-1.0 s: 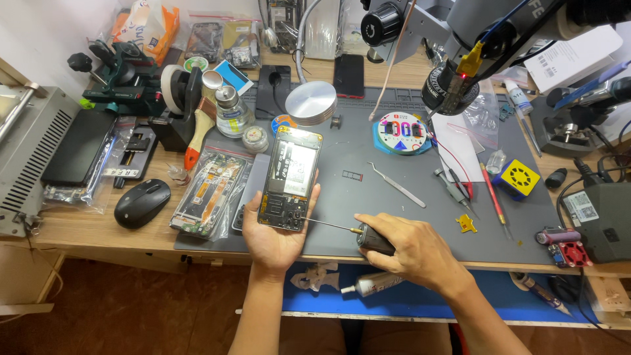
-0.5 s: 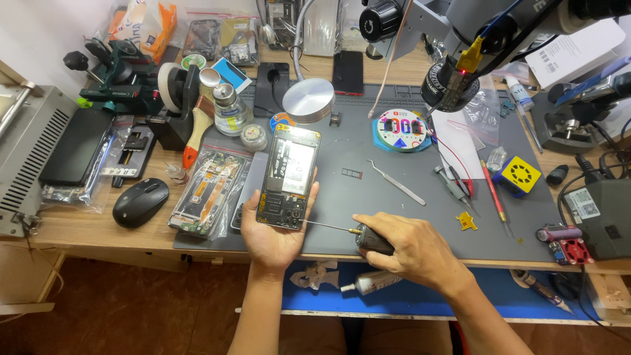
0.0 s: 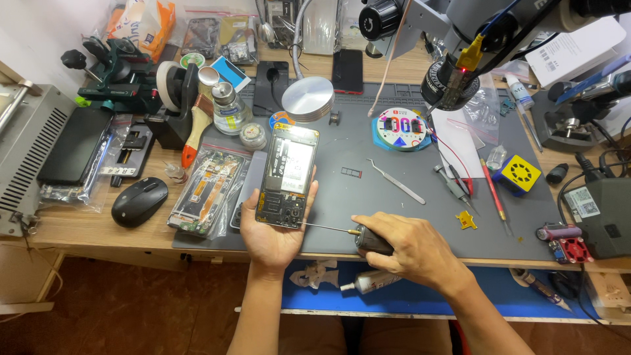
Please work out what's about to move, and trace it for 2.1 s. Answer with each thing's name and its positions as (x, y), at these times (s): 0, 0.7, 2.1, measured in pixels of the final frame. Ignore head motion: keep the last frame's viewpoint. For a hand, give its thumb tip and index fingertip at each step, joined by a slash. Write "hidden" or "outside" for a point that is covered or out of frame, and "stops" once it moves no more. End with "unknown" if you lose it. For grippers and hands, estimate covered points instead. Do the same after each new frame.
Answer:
opened smartphone with exposed battery: (287, 177) (285, 175) (262, 178)
black rotary tool with thin metal shaft: (372, 240) (371, 239) (377, 221)
left hand: (258, 184)/(278, 161) (256, 184)/(276, 158) (260, 185)/(263, 158)
right hand: (365, 252)/(358, 223) (367, 253)/(358, 223) (367, 233)/(366, 203)

